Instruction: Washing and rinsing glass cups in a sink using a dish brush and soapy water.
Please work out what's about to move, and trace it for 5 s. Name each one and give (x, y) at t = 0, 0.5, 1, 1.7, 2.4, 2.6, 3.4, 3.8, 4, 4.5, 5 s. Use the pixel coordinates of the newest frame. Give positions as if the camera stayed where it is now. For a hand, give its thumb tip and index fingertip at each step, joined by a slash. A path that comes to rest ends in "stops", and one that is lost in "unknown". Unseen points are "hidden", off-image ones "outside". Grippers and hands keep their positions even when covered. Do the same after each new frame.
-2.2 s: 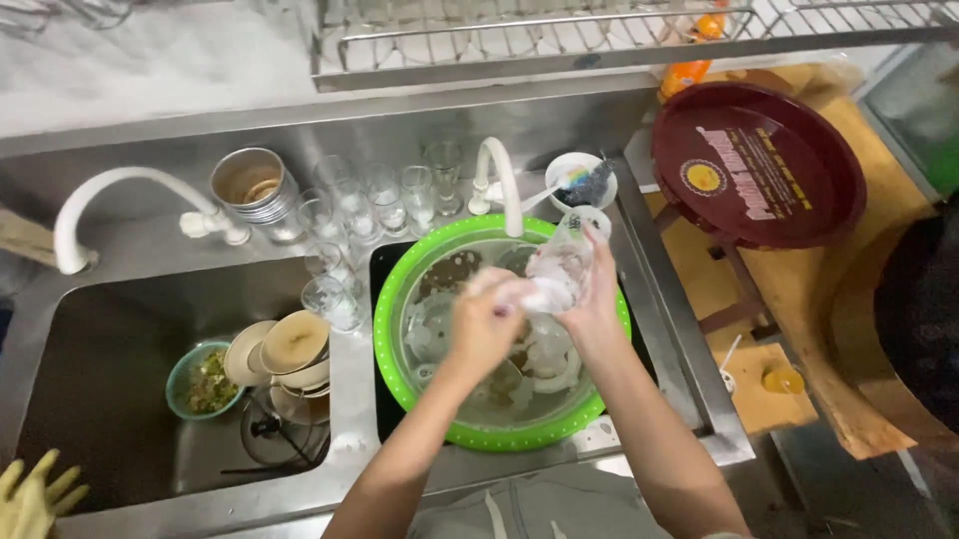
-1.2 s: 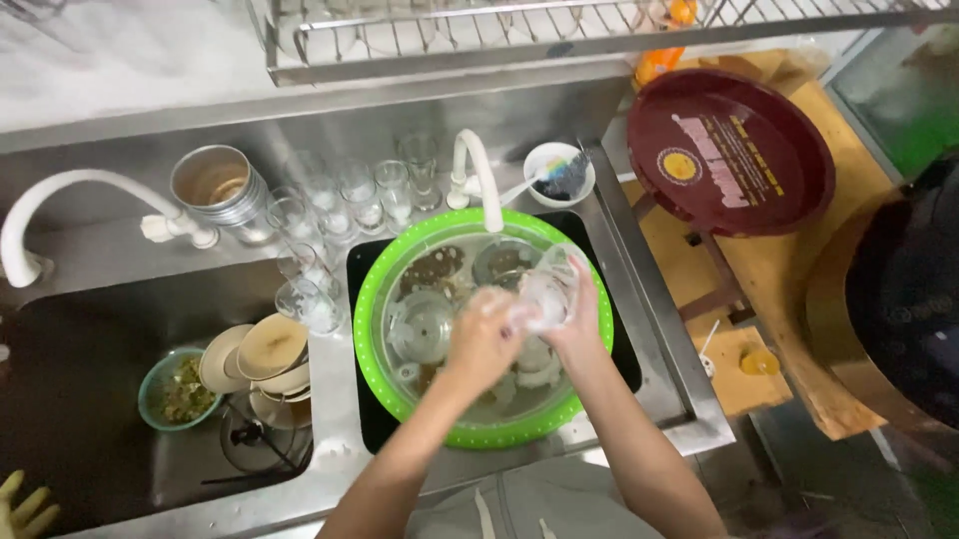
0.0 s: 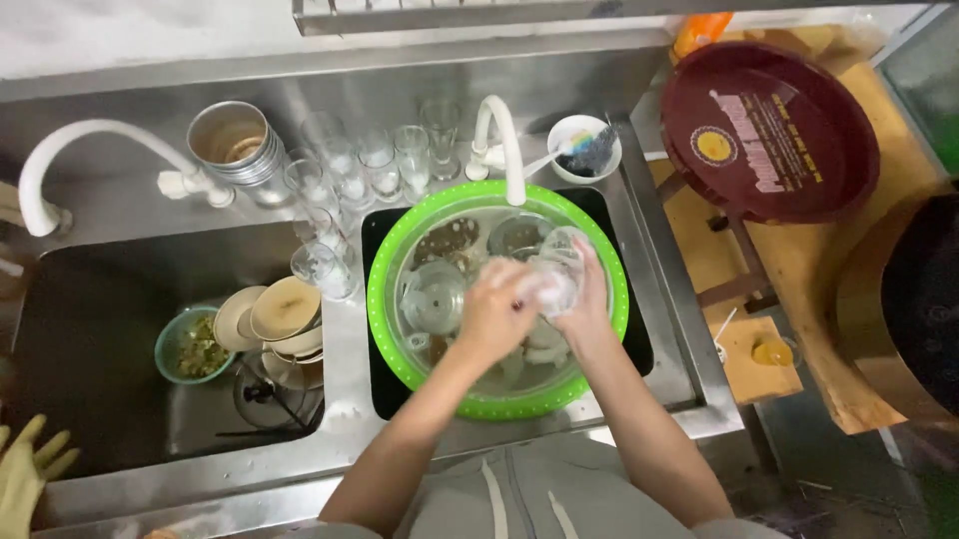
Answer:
clear drinking glass: (559, 269) (547, 260) (465, 308) (328, 321) (338, 311) stops
clear drinking glass with red print: hidden hidden hidden hidden hidden hidden (545, 279) (587, 291) (584, 284) (584, 268) (585, 278)
pink and green sponge: (529, 292) (463, 261) (437, 325) (317, 349) (295, 335) (277, 315) (483, 258) (584, 160) stops
white-handled rainbow dish brush: (551, 156) (551, 156) (551, 156) (551, 156) (551, 156) (551, 156) (551, 156) (551, 156) (551, 156) (568, 133) (524, 233)
left hand: (540, 293)/(545, 282) (498, 270)/(481, 227) (470, 335)/(451, 343) (334, 341)/(320, 343) (320, 315)/(294, 296) (285, 289)/(280, 276) (492, 245)/(500, 247) (568, 148)/(571, 147) (584, 149)/(574, 166) (557, 159)/(574, 143) (482, 218)/(506, 231)
right hand: (578, 235)/(552, 241) (540, 247)/(550, 238) (447, 343)/(460, 279) (504, 299)/(497, 286) (458, 279)/(481, 262) (464, 277)/(456, 280) (550, 247)/(540, 268) (599, 259)/(589, 270) (595, 253)/(584, 262) (596, 234)/(588, 245) (567, 284)/(584, 254)

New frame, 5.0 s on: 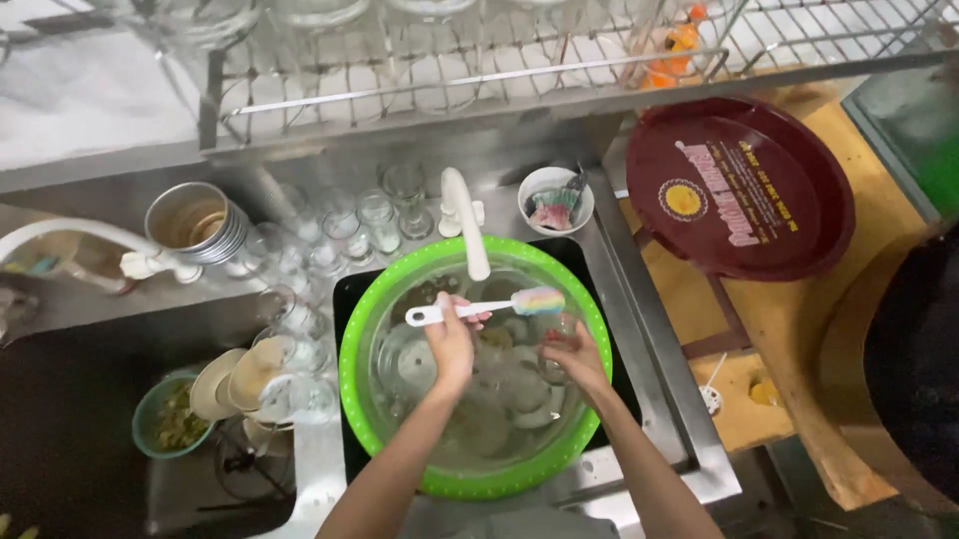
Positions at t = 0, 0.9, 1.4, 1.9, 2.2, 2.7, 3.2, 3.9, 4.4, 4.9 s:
clear drinking glass with red print: (557, 344) (534, 367) (516, 356) (508, 360) (499, 359) (487, 354) (477, 369) (476, 364) (480, 362) (482, 372)
white-handled rainbow dish brush: (487, 307) (501, 347) (477, 345) (478, 348) (469, 345) (441, 352) (426, 348) (421, 340) (444, 346) (441, 357)
left hand: (441, 296)/(468, 307) (488, 267)/(488, 313) (463, 272)/(465, 318) (478, 282)/(478, 328) (473, 280)/(477, 326) (439, 284)/(439, 336) (417, 279)/(403, 325) (402, 267)/(397, 314) (421, 276)/(422, 328) (439, 283)/(427, 333)
right hand: (538, 352)/(556, 317) (505, 402)/(521, 340) (496, 387)/(514, 335) (474, 386)/(500, 338) (465, 383)/(499, 331) (469, 384)/(496, 328) (458, 404)/(481, 345) (456, 400)/(468, 343) (455, 397)/(471, 346) (458, 412)/(476, 356)

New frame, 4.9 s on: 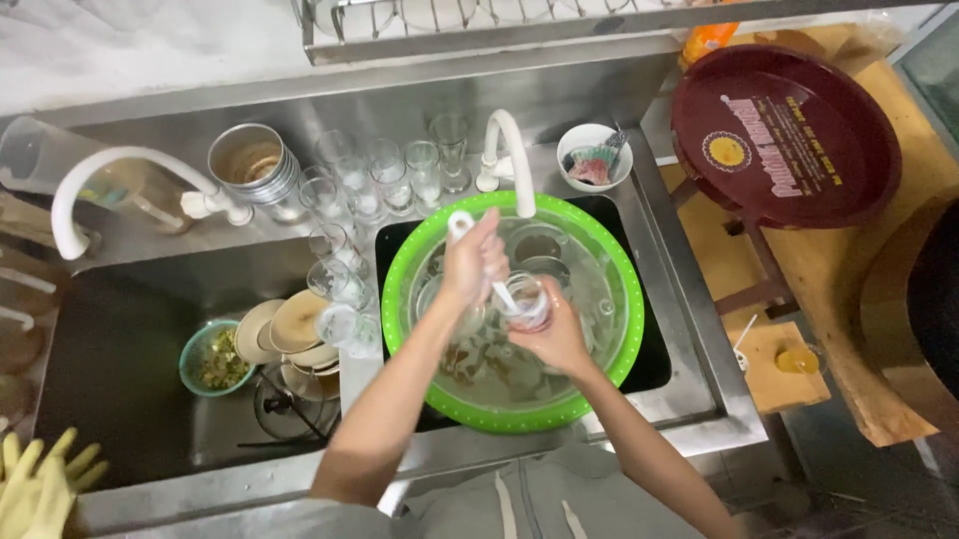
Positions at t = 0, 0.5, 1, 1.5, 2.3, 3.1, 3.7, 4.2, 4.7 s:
clear drinking glass with red print: (524, 301) (513, 308) (508, 314) (503, 295) (499, 292) (495, 290) (516, 284) (594, 274) (630, 286)
white-handled rainbow dish brush: (493, 274) (489, 278) (493, 286) (465, 275) (451, 273) (433, 261) (462, 256) (462, 264) (549, 199)
left hand: (492, 204)/(480, 252) (492, 212)/(487, 255) (510, 230)/(507, 276) (434, 211)/(443, 257) (425, 199)/(423, 241) (399, 181)/(401, 233) (421, 197)/(428, 238) (366, 269)/(386, 281) (481, 225)/(491, 201)
right hand: (501, 337)/(519, 286) (497, 343)/(507, 299) (488, 344)/(498, 290) (479, 330)/(495, 281) (478, 325)/(490, 273) (484, 330)/(498, 274) (500, 318)/(519, 267) (561, 298)/(594, 264) (624, 267)/(634, 271)

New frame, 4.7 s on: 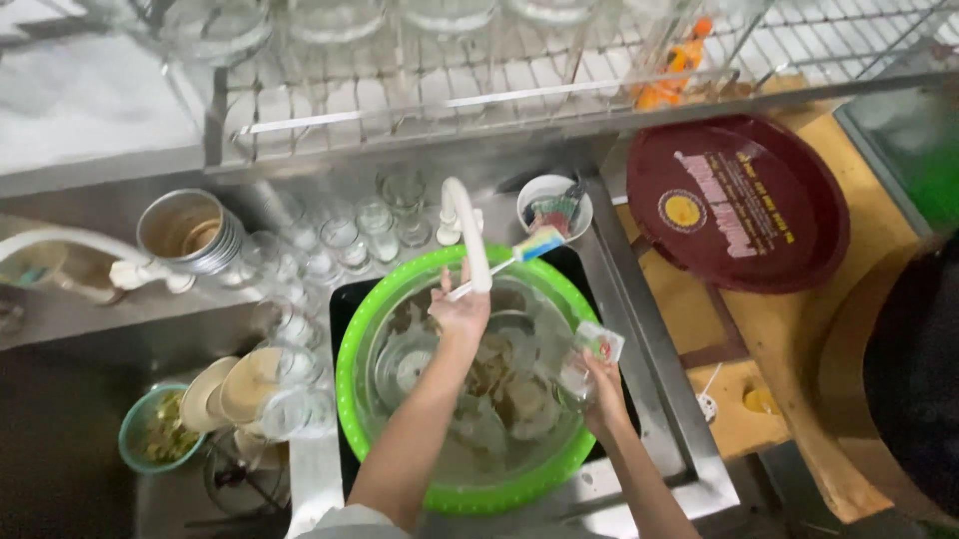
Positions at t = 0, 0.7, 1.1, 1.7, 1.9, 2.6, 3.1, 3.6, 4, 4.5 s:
clear drinking glass with red print: (589, 361) (581, 328) (580, 324) (541, 345) (530, 359) (512, 388) (495, 401) (494, 391) (464, 383) (457, 408)
pink and green sponge: (550, 213) (550, 213) (566, 221) (502, 312) (489, 344) (478, 369) (473, 342) (486, 357) (469, 336) (454, 328)
white-handled rainbow dish brush: (506, 262) (519, 217) (510, 216) stops
left hand: (436, 293)/(445, 268) (541, 221)/(537, 237) (559, 207)/(576, 212) (532, 315)/(527, 323) (487, 315)/(501, 325) (462, 345)/(500, 351) (441, 330)/(464, 359) (514, 385)/(485, 379) (488, 366)/(461, 372) (468, 343)/(447, 331)
right hand: (581, 345)/(593, 342) (593, 312)/(583, 309) (589, 309)/(578, 311) (549, 311)/(524, 352) (533, 322)/(510, 367) (513, 348)/(497, 397) (466, 422)/(496, 374) (457, 442)/(475, 383) (429, 442)/(467, 354) (439, 425)/(444, 402)

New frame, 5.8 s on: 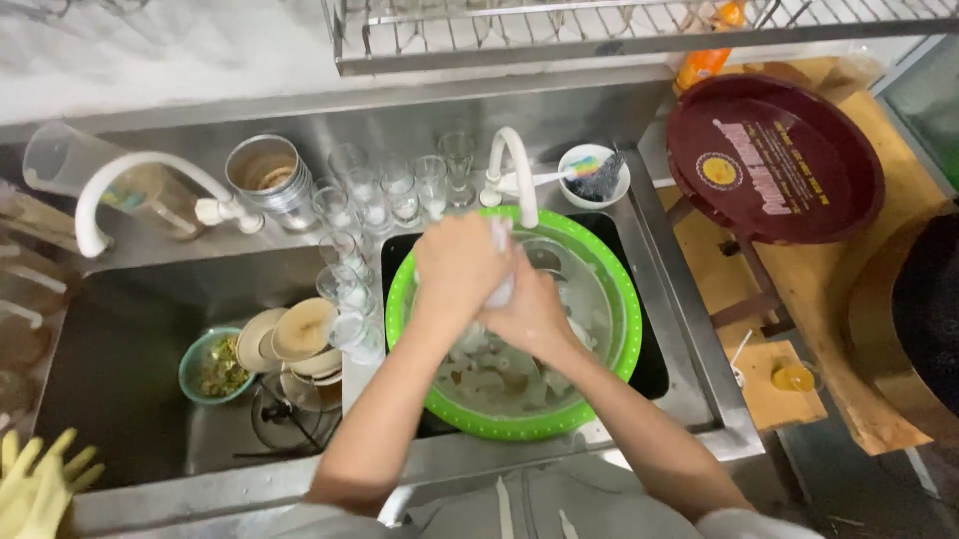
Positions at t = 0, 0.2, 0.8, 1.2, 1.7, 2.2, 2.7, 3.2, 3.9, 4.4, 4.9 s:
clear drinking glass with red print: (501, 281) (514, 293) (506, 298) (518, 279) (554, 242) (534, 255) (527, 257) (525, 250) (552, 242) (560, 248) (527, 285)
pink and green sponge: (501, 235) (502, 259) (520, 236) (498, 207) (548, 263) (516, 242) (504, 260) (512, 264) (532, 255) (536, 268) (487, 275)
left hand: (517, 245)/(480, 249) (520, 244)/(494, 246) (539, 248)/(507, 238) (488, 231)/(488, 220) (556, 303)/(572, 257) (531, 259)/(527, 217) (509, 244)/(511, 212) (520, 266)/(512, 212) (556, 273)/(542, 220) (534, 275)/(551, 238) (501, 244)/(524, 201)
right hand: (462, 320)/(494, 263) (496, 317)/(490, 278) (473, 319)/(476, 270) (549, 238)/(499, 267) (568, 231)/(539, 233) (562, 237)/(513, 238) (538, 239)/(543, 228) (531, 242)/(538, 227) (554, 234)/(538, 239) (564, 226)/(556, 232) (549, 248)/(534, 250)

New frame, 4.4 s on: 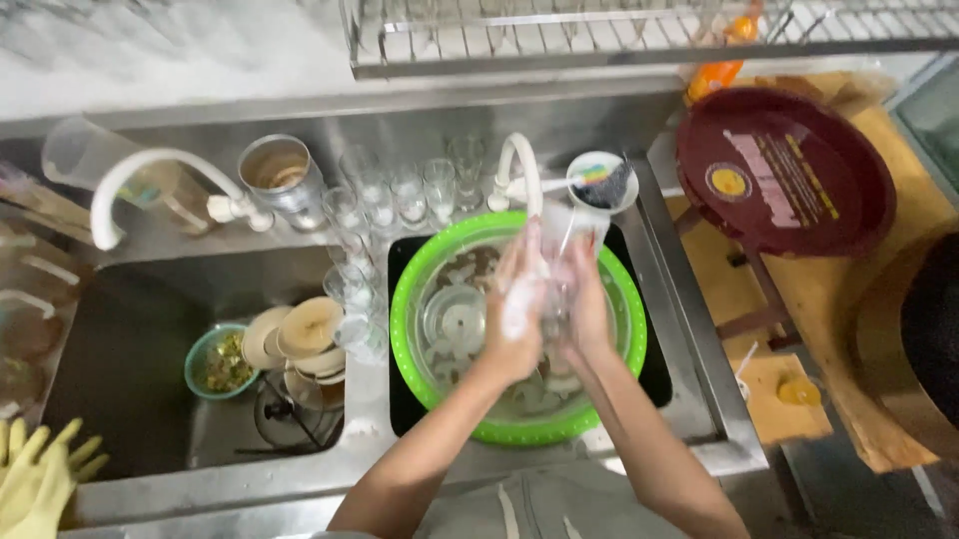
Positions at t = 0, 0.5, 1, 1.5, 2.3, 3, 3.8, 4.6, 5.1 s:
clear drinking glass with red print: (566, 258) (532, 293) (558, 256) (620, 257) (618, 266) (589, 268) (586, 274) (633, 286) (611, 295)
pink and green sponge: (542, 277) (493, 282) (536, 275) (598, 285) (596, 280) (566, 278) (583, 279) (599, 305) (588, 317)
left hand: (540, 284)/(558, 247) (508, 253)/(531, 211) (551, 272)/(542, 223) (595, 298)/(592, 242) (599, 274)/(609, 229) (585, 274)/(568, 232) (604, 272)/(618, 242) (605, 308)/(619, 252) (606, 320)/(599, 312)
right hand: (571, 236)/(562, 241) (555, 257)/(540, 258) (549, 263)/(569, 241) (628, 252)/(613, 246) (622, 266)/(627, 249) (613, 265)/(630, 241) (607, 279)/(602, 263) (647, 249)/(633, 260) (643, 262)/(614, 266)

